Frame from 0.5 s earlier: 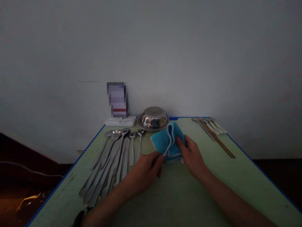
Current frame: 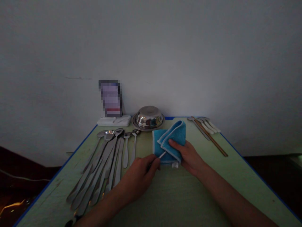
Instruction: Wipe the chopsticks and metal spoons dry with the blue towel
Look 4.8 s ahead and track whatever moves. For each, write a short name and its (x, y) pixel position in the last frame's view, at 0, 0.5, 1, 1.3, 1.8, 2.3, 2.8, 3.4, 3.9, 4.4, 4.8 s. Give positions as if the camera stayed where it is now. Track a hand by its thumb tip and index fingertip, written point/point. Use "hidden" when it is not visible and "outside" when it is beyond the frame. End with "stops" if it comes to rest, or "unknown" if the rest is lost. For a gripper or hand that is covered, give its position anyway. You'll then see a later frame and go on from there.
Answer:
blue towel: (169, 143) (166, 140) (171, 143) (170, 142) (178, 135) (173, 138) (174, 139) (171, 140) (171, 143) (173, 138) (172, 140)
long metal spoon: (162, 155) (158, 154) (162, 154) (159, 160) (163, 151) (157, 148) (158, 147) (157, 151) stops
left hand: (160, 160)/(159, 171) (158, 157)/(158, 167) (160, 161)/(159, 170) (160, 163)/(158, 174) (158, 156)/(155, 167) (152, 152)/(153, 153) (157, 154)/(156, 149) (157, 156)/(156, 151) (156, 156)/(155, 153) stops
right hand: (170, 141)/(167, 140) (170, 141)/(167, 141) (174, 139)/(169, 144) (170, 143)/(168, 138) (181, 133)/(178, 134) (173, 138)/(173, 135) (178, 134)/(172, 134) (174, 136)/(170, 137) (174, 141)/(174, 140) (174, 136)/(170, 136) (174, 137)/(170, 138)

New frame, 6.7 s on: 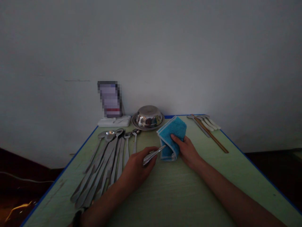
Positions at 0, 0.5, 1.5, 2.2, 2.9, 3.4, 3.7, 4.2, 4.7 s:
blue towel: (171, 137) (171, 137) (172, 137) (172, 137) (172, 137) (173, 131) (175, 92) (167, 97) (162, 97)
long metal spoon: (158, 151) (158, 151) (158, 151) (159, 151) (158, 151) (157, 144) (156, 113) (152, 112) (141, 118)
left hand: (156, 157)/(159, 151) (155, 157)/(159, 150) (156, 157)/(159, 150) (156, 157)/(159, 151) (156, 158)/(159, 151) (152, 148)/(154, 146) (153, 120)/(153, 133) (144, 119)/(141, 131) (140, 122)/(135, 135)
right hand: (173, 135)/(170, 134) (172, 135)/(170, 134) (172, 135)/(169, 134) (173, 134)/(170, 136) (174, 134)/(169, 136) (174, 131)/(170, 131) (173, 97)/(175, 88) (182, 87)/(170, 85) (161, 99)/(159, 97)

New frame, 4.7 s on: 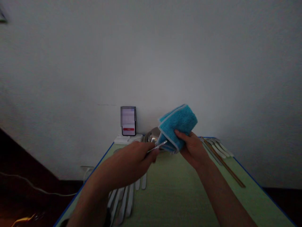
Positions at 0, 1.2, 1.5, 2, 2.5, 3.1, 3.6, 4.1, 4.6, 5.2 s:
blue towel: (177, 127) (190, 135) (187, 146) (196, 126) (192, 126) (187, 125) (193, 122) (189, 150) (180, 161) (175, 163)
long metal spoon: (159, 146) (166, 143) (164, 147) (179, 143) (178, 145) (173, 146) (170, 136) (164, 141) (203, 176) (201, 177)
left hand: (159, 151)/(154, 161) (165, 148)/(151, 162) (162, 142)/(146, 161) (180, 146)/(177, 162) (177, 149)/(174, 158) (175, 151)/(168, 164) (159, 145)/(151, 159) (154, 124)/(152, 137) (166, 138)/(165, 147) (162, 149)/(157, 160)
right hand: (176, 130)/(174, 126) (188, 138)/(181, 134) (186, 147)/(183, 145) (198, 121)/(189, 127) unknown

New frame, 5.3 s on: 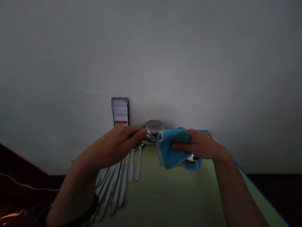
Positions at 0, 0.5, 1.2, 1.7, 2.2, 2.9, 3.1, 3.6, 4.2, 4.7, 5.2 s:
blue towel: (176, 148) (181, 130) (173, 121) (183, 118) (188, 116) (191, 113) (190, 114) (191, 112) (174, 120) (161, 140) (165, 144)
long metal spoon: (155, 137) (157, 127) (164, 133) (169, 138) (170, 139) (165, 128) (167, 139) (165, 139) (162, 146) (159, 128) (154, 124)
left hand: (150, 134)/(141, 147) (146, 124)/(139, 139) (162, 136)/(159, 144) (168, 146)/(161, 158) (169, 146)/(164, 159) (158, 132)/(149, 149) (167, 145)/(160, 156) (164, 148)/(151, 165) (155, 139)/(147, 151) (155, 126)/(155, 125) (141, 117)/(142, 117)
right hand: (171, 149)/(170, 150) (180, 131)/(178, 130) (168, 121)/(163, 124) (187, 112)/(183, 112) (188, 112)/(183, 112) (191, 111)/(189, 109) (186, 112)/(182, 111) (191, 110)/(187, 107) (172, 120)/(168, 121) (163, 138)/(161, 139) (167, 142)/(167, 145)

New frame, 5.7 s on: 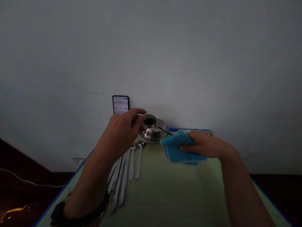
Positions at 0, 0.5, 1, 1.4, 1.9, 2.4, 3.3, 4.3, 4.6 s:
blue towel: (180, 149) (178, 150) (173, 147) (182, 157) (175, 158) (169, 151) (171, 124) (177, 127) (175, 125)
long metal spoon: (161, 129) (160, 130) (157, 131) (158, 131) (161, 136) (158, 134) (184, 109) (161, 131) (164, 132)
left hand: (146, 118)/(147, 114) (145, 122)/(146, 121) (145, 123)/(147, 121) (143, 121)/(144, 119) (158, 140)/(160, 138) (159, 141)/(156, 146) (163, 144)/(162, 152) (162, 131)/(157, 148) (166, 130)/(162, 148)
right hand: (181, 149)/(177, 148) (176, 133)/(176, 138) (176, 132)/(172, 138) (172, 144)/(176, 148) (169, 144)/(173, 150) (163, 140)/(167, 144) (181, 115)/(180, 112) (186, 113)/(181, 121) (187, 117)/(181, 121)

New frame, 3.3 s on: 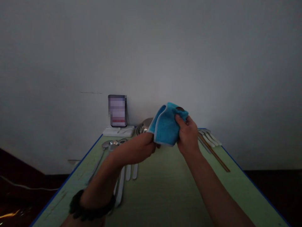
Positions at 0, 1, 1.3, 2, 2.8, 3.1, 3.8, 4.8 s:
blue towel: (167, 124) (173, 127) (171, 124) (173, 124) (176, 127) (182, 125) (171, 132) (169, 163)
long metal spoon: (179, 109) (157, 131) (160, 132) (159, 134) (162, 138) (165, 141) (170, 106) (136, 132)
left hand: (159, 144)/(158, 152) (157, 130)/(153, 148) (161, 130)/(158, 147) (164, 135)/(158, 153) (168, 138)/(168, 149) (166, 152)/(167, 161) (155, 144)/(156, 141) (104, 103)/(125, 119)
right hand: (176, 115)/(176, 112) (181, 113)/(176, 120) (183, 116)/(177, 121) (182, 113)/(179, 114) (182, 115)/(177, 120) (189, 112)/(183, 115) (170, 118)/(165, 123) (159, 146)/(162, 152)

